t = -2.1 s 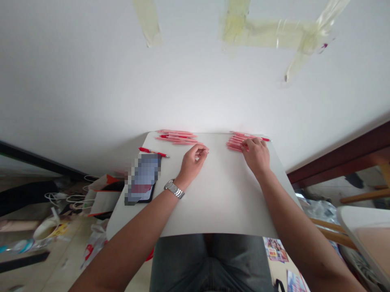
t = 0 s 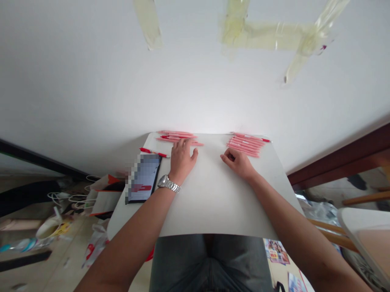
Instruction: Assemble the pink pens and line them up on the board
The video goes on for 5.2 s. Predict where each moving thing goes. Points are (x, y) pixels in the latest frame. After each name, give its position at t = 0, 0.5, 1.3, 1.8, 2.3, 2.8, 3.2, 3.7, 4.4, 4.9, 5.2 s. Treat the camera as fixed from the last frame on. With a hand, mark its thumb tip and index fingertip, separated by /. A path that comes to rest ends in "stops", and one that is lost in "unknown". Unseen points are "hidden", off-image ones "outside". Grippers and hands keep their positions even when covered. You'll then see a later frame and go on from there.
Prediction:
pink pen (main barrel): (191, 144) (191, 145) (193, 150) (204, 147) (210, 153) (214, 154) stops
left hand: (196, 149)/(197, 142) (195, 151)/(197, 143) (194, 151)/(198, 146) (205, 149)/(205, 146) (209, 151)/(207, 151) (206, 148)/(207, 149) (205, 147)/(209, 147) (206, 148)/(211, 148) (205, 146)/(209, 149) (205, 147)/(209, 148) (204, 147)/(208, 146)
right hand: (222, 157)/(228, 161) (223, 155)/(228, 160) (223, 156)/(228, 160) (222, 155)/(228, 160) (217, 159)/(216, 159) (217, 158)/(215, 161) (219, 156)/(214, 161) (218, 157)/(217, 162) (218, 156)/(218, 161) (219, 156)/(217, 156) (222, 153)/(220, 163)

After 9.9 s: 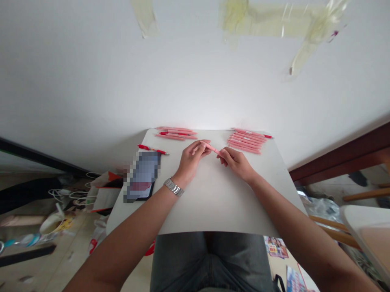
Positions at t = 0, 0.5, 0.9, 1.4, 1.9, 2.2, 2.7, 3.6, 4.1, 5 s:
pink pen (main barrel): (218, 152) (220, 153) (221, 153) (222, 152) (222, 152) (223, 151) stops
pink pen grip section: hidden (203, 144) (201, 143) (198, 142) (194, 140) (196, 143) (201, 149) hidden hidden (199, 156)
white pen refill: hidden hidden (214, 149) (212, 148) (213, 147) (215, 146) (217, 142) (218, 141) (218, 141) (216, 144)
left hand: (206, 144)/(210, 143) (203, 143)/(207, 143) (201, 141)/(205, 142) (196, 139)/(201, 144) (189, 136)/(195, 144) (192, 138)/(198, 145) (202, 143)/(199, 141) (202, 151)/(199, 153) (202, 150)/(199, 153) (202, 142)/(202, 142)
right hand: (222, 150)/(221, 161) (218, 155)/(224, 154) (219, 155)/(224, 154) (220, 154)/(224, 154) (220, 153)/(224, 154) (222, 151)/(226, 153) stops

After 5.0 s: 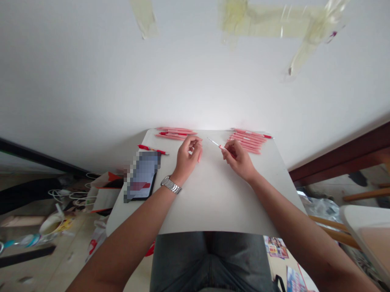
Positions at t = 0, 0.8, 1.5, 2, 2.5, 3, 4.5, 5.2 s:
left hand: (201, 142)/(201, 142) (208, 145)/(206, 146) (211, 149)/(211, 149) (203, 142)/(201, 142) (201, 142)/(197, 141) (200, 144)/(196, 140) (198, 151)/(199, 148) (196, 151)/(199, 148)
right hand: (223, 150)/(226, 151) (220, 154)/(223, 154) stops

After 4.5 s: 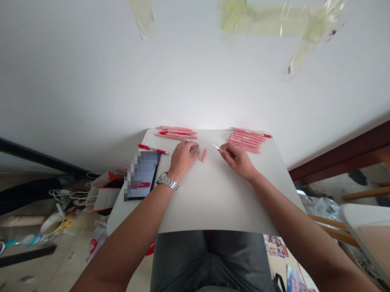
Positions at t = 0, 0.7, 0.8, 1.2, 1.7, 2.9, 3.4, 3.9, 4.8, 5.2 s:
pink pen grip section: (204, 155) (204, 155) (216, 157) (212, 157) (211, 155) (213, 154) (213, 153) (213, 155) (211, 157) (209, 155)
left hand: (197, 150)/(199, 147) (196, 151)/(199, 147) (195, 150)/(199, 147) (196, 149)/(200, 146) (211, 158)/(213, 150) (206, 155)/(208, 153) (205, 154)/(207, 153) (205, 153)/(208, 153) (213, 162)/(211, 154) (209, 160)/(211, 150)

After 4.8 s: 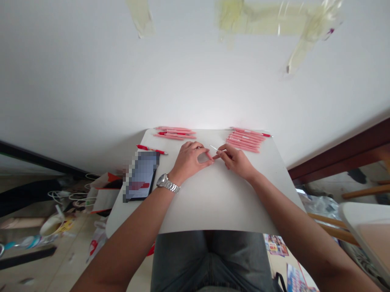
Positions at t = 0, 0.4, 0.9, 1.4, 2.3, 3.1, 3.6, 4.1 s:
pink pen grip section: (210, 157) (208, 155) (201, 151) stops
left hand: (212, 162)/(210, 154) (209, 160)/(210, 150) (200, 156)/(204, 143) (200, 157)/(203, 143) (201, 157)/(205, 143) (205, 151)/(205, 142) (210, 151)/(209, 147) (212, 152)/(211, 151)

